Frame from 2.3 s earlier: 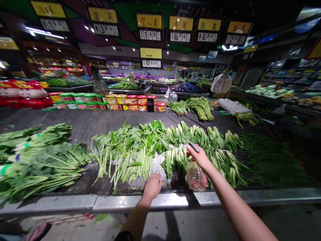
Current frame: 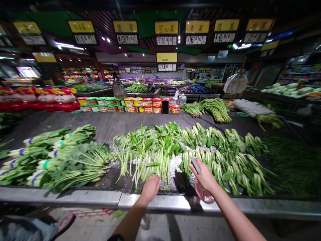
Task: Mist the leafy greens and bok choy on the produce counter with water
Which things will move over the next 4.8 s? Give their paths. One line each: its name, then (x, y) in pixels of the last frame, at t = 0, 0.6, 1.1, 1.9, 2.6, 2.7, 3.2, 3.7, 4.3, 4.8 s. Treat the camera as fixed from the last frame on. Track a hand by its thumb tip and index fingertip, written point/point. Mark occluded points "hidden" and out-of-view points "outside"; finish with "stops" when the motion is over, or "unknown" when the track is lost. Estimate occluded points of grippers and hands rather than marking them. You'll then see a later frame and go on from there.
clear pink spray bottle with grey handle: (202, 185) (197, 188) (189, 185) (180, 181) (170, 191) (167, 189) (162, 190) (157, 195) (154, 194) (149, 199)
left hand: (161, 180)/(161, 181) (160, 182)/(160, 183) (160, 182)/(159, 184) (154, 179)/(155, 179) (145, 181)/(147, 182) (145, 181)/(146, 182) (144, 181)/(146, 182) (143, 182)/(145, 183) (133, 183)/(133, 185) (128, 192)/(128, 185)
right hand: (190, 164)/(190, 164) (185, 165)/(186, 167) (178, 162)/(177, 158) (174, 162)/(173, 158) (162, 166)/(164, 168) (158, 164)/(160, 165) (153, 164)/(156, 167) (148, 165)/(151, 169) (145, 167)/(148, 164) (138, 170)/(142, 171)

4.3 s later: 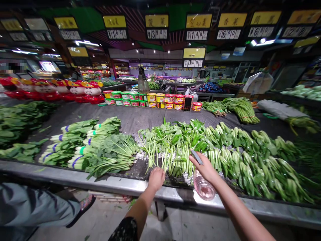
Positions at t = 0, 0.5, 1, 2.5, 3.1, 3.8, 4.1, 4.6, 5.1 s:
clear pink spray bottle with grey handle: (203, 182) (198, 186) (186, 176) (178, 184) (178, 196) (185, 201) (188, 206) (200, 212) (209, 212)
left hand: (164, 172)/(164, 174) (159, 180)/(157, 174) (158, 181)/(158, 176) (158, 182)/(158, 177) (158, 182)/(159, 178) (159, 183)/(159, 177) (159, 182)/(159, 177) (159, 176)/(159, 175) (168, 171)/(167, 169)
right hand: (190, 156)/(189, 154) (184, 159)/(183, 160) (175, 151)/(176, 156) (166, 160)/(167, 164) (166, 175)/(163, 169) (172, 180)/(170, 175) (176, 182)/(173, 179) (185, 185)/(181, 181) (195, 185)/(191, 179)

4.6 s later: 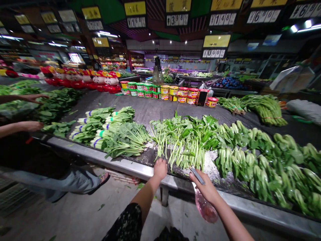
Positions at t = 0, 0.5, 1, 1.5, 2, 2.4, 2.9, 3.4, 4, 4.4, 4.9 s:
clear pink spray bottle with grey handle: (205, 202) (213, 203) (219, 202) (207, 169) (201, 163) (196, 163) (191, 163) (193, 167) (204, 171) (211, 172) (219, 175)
left hand: (166, 164)/(166, 164) (175, 161)/(174, 159) (178, 164)/(176, 161) (177, 165)/(175, 162) (177, 165)/(176, 163) (176, 165)/(175, 163) (176, 166)/(176, 164) (176, 166)/(176, 164) (177, 165)/(175, 162) stops
right hand: (192, 175)/(188, 171) (202, 176)/(198, 171) (208, 173)/(205, 169) (198, 145)/(196, 145) (193, 137)/(192, 138) (188, 136)/(187, 142) (182, 139)/(181, 140) (185, 143)/(184, 146) (202, 144)/(199, 147) (207, 145)/(205, 148) (216, 146)/(214, 150)

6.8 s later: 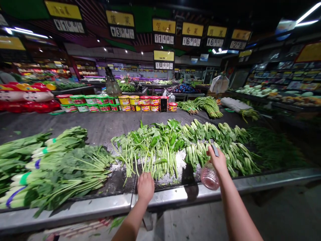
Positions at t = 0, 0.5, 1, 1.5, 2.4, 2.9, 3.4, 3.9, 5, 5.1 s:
clear pink spray bottle with grey handle: (209, 174) (212, 179) (208, 193) (206, 191) (197, 199) (195, 197) (190, 203) (181, 191) (172, 183) (172, 184)
left hand: (152, 178)/(151, 175) (159, 175)/(160, 172) (159, 177)/(159, 175) (160, 177)/(159, 176) (160, 178)/(159, 177) (160, 178)/(159, 176) (159, 179)/(159, 178) stops

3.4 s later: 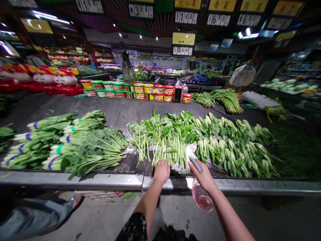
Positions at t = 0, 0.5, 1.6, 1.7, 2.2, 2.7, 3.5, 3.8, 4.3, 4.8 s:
clear pink spray bottle with grey handle: (201, 191) (192, 179) (184, 171) (184, 172) (189, 183) (193, 187) (205, 201) (210, 195) (210, 201) (206, 182)
right hand: (190, 162)/(189, 166) (184, 153)/(181, 154) (176, 150)/(173, 147) (176, 151)/(174, 147) (177, 158)/(175, 157) (180, 161)/(178, 159) (189, 171)/(189, 177) (197, 168)/(195, 167) (197, 169)/(197, 176) (197, 157)/(195, 155)

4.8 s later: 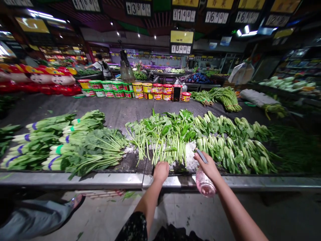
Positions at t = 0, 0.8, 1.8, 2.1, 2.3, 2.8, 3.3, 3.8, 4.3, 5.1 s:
clear pink spray bottle with grey handle: (205, 179) (202, 158) (218, 162) (222, 166) (226, 167) (233, 160) (236, 162) (238, 157) (236, 153) (242, 157)
left hand: (168, 163)/(168, 167) (168, 163)/(168, 167) (172, 161)/(171, 165) (184, 161)/(184, 165) (189, 160)/(188, 164) (194, 162)/(193, 165) stops
right hand: (196, 154)/(194, 153) (196, 133)/(195, 138) (213, 136)/(211, 140) (215, 138)/(213, 144) (216, 139)/(215, 146) (224, 135)/(223, 140) (230, 137)/(225, 140) (233, 134)/(228, 138) (234, 129)/(229, 133) (241, 135)/(235, 135)

